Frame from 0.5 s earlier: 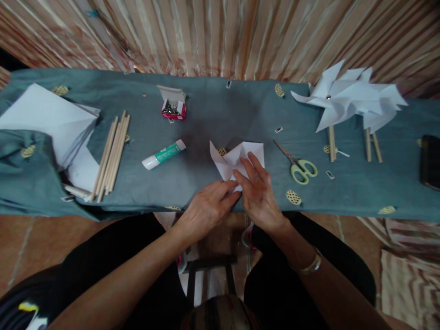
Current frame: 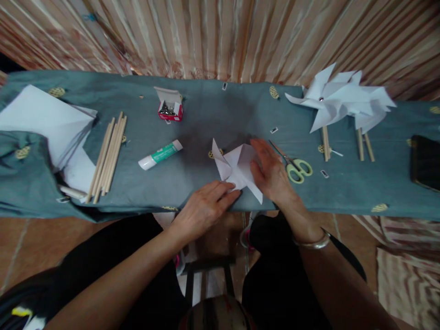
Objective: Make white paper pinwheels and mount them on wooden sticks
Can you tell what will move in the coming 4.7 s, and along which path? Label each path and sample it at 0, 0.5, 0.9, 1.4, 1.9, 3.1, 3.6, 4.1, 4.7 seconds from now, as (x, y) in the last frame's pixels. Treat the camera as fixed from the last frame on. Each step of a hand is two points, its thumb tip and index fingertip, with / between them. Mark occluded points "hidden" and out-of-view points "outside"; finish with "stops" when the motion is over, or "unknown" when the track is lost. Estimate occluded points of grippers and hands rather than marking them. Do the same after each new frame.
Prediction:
left hand: (228, 201)/(239, 194) (209, 181)/(218, 173) (233, 203)/(234, 195) (228, 196)/(229, 194) (229, 199)/(230, 196) (231, 201)/(243, 192) stops
right hand: (253, 163)/(247, 142) (260, 164)/(258, 150) (259, 170)/(259, 159) (264, 178)/(260, 165) (256, 186)/(254, 182) (244, 178)/(242, 179) (243, 177)/(240, 180) (243, 176)/(243, 180) (241, 178)/(234, 175)

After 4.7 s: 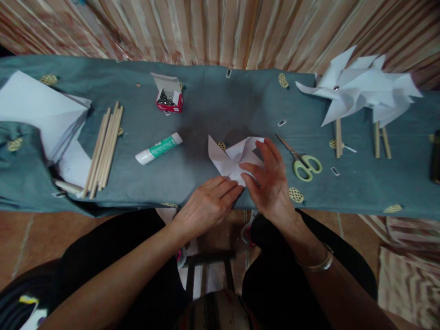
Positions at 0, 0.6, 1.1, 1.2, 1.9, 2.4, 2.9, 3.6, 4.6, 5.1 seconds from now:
left hand: (234, 199)/(244, 189) (235, 199)/(244, 190) (233, 199)/(242, 189) (233, 200)/(242, 189) (235, 200)/(242, 193) (234, 201)/(240, 195) (236, 200)/(241, 194) (210, 180)/(214, 176) (226, 177)/(227, 165) (227, 179)/(229, 163)
right hand: (245, 174)/(237, 172) (244, 180)/(230, 173) (245, 180)/(228, 162) (245, 179)/(227, 162) (251, 181)/(235, 164) (246, 180)/(228, 164) (255, 184)/(238, 163) (257, 187)/(247, 167) (247, 168)/(247, 149) (239, 166)/(241, 147)

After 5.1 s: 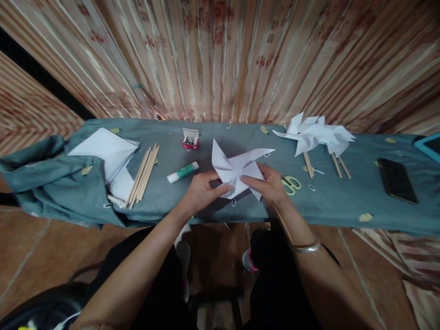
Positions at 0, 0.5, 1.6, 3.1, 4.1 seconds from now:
white paper pinwheel: (238, 173) (230, 177) (157, 153) (151, 148) (184, 152)
left hand: (234, 188)/(234, 179) (230, 179)/(222, 163) (158, 153)/(156, 148) (151, 150)/(148, 146) (185, 154)/(180, 147)
right hand: (241, 179)/(241, 169) (232, 182)/(232, 170) (199, 153)/(194, 155) unknown

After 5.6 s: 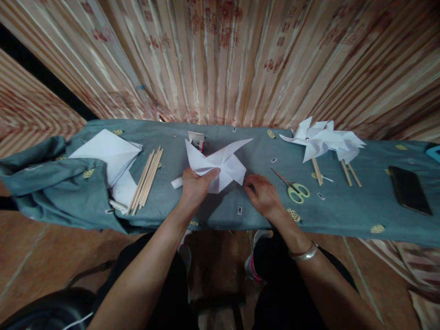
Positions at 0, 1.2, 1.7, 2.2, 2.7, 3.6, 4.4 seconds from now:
white paper pinwheel: (219, 168) (242, 182) (243, 183) (243, 184) (243, 185) (245, 192) (241, 193)
metal thumbtack: hidden (245, 184) (246, 185) (246, 186) (246, 186) (246, 193) hidden
left hand: (221, 169)/(216, 165) (244, 184)/(240, 181) (244, 186)/(241, 180) (246, 187)/(240, 183) (246, 190)/(239, 183) (247, 195)/(239, 189) (243, 195)/(237, 190)
right hand: (247, 187)/(243, 190) (249, 186)/(248, 187) (249, 186)/(248, 187) (248, 188)/(248, 188) (247, 189)/(248, 187) (247, 197)/(243, 189) (244, 196)/(244, 190)

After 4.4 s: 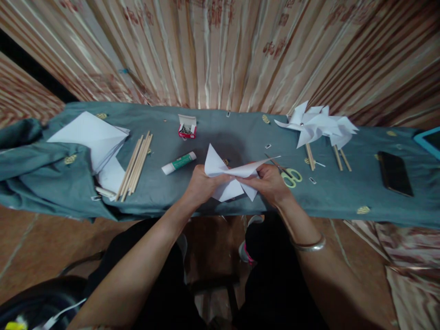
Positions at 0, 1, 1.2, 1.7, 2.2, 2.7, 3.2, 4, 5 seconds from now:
metal thumbtack: hidden hidden hidden hidden (234, 171) (233, 174) (234, 174) (234, 177) (228, 177)
right hand: (235, 179)/(235, 174) (233, 178)/(233, 172) (233, 178)/(233, 172) (232, 180)/(233, 173) (234, 174)/(236, 168) (233, 175)/(232, 170) (232, 178)/(230, 173) (235, 180)/(233, 174) (228, 180)/(226, 177)

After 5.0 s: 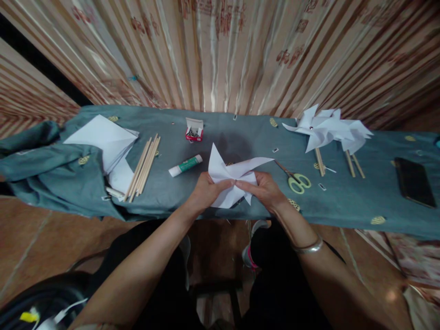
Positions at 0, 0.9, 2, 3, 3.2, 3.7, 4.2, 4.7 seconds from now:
white paper pinwheel: (234, 181) (234, 183) (234, 179) (233, 175) (231, 176) (231, 177) (231, 178) (232, 203)
metal thumbtack: (234, 182) (234, 184) (235, 179) (234, 176) (232, 177) (231, 178) (232, 178) (231, 192)
wooden stick: (151, 165) (151, 165) (151, 165) hidden hidden (154, 160) (154, 160) (208, 167)
left hand: (238, 182)/(236, 175) (236, 185)/(234, 179) (236, 180)/(233, 174) (162, 153)/(161, 151) (155, 162)/(153, 157) (153, 165)/(154, 163) (150, 165)/(153, 162) (206, 180)/(207, 175)
right hand: (235, 184)/(233, 181) (235, 184)/(233, 182) (234, 182)/(232, 179) (235, 178)/(236, 175) (232, 179)/(233, 175) (232, 180)/(232, 175) (232, 181)/(233, 175) (239, 202)/(232, 198)

